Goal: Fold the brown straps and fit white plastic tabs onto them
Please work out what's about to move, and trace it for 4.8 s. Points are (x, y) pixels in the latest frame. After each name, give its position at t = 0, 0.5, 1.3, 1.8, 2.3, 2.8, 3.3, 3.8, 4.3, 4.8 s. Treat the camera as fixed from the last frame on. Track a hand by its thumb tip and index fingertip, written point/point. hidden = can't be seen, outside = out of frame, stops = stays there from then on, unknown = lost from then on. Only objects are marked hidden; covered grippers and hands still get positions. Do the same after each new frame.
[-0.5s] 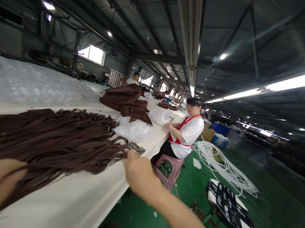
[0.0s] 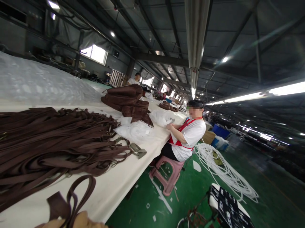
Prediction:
brown strap with metal buckle: hidden (67, 201) (47, 225) outside outside outside outside outside outside outside

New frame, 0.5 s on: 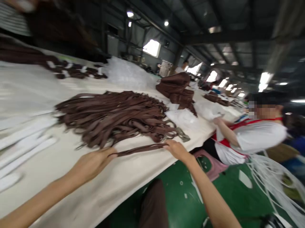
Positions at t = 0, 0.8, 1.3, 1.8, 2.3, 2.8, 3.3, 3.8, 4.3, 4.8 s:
brown strap with metal buckle: (141, 149) (132, 157) (124, 159) (120, 164) (119, 163) (129, 163) (116, 172) (100, 175) (108, 173) (109, 173)
left hand: (110, 159)/(112, 161) (98, 180)/(103, 162) (97, 166)/(97, 166) (90, 167)/(91, 169) (90, 166)/(92, 168) (90, 165)/(92, 166) (92, 166)/(93, 167) (90, 171)/(91, 172) (106, 185)/(100, 166) (102, 176)/(104, 169)
right hand: (156, 154)/(158, 147) (126, 164)/(121, 159) (135, 159)/(133, 157) (150, 164)/(143, 158) (141, 160)/(139, 159) (146, 160)/(140, 168) (130, 164)/(129, 169) (128, 162)/(121, 167) (128, 163)/(122, 170) (117, 171)/(115, 164)

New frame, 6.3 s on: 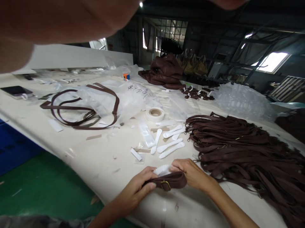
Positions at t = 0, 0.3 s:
brown strap with metal buckle: (166, 182) (161, 167)
left hand: (155, 184)/(160, 185) (154, 173)/(155, 174)
right hand: (170, 169)/(179, 175) (180, 142)/(187, 150)

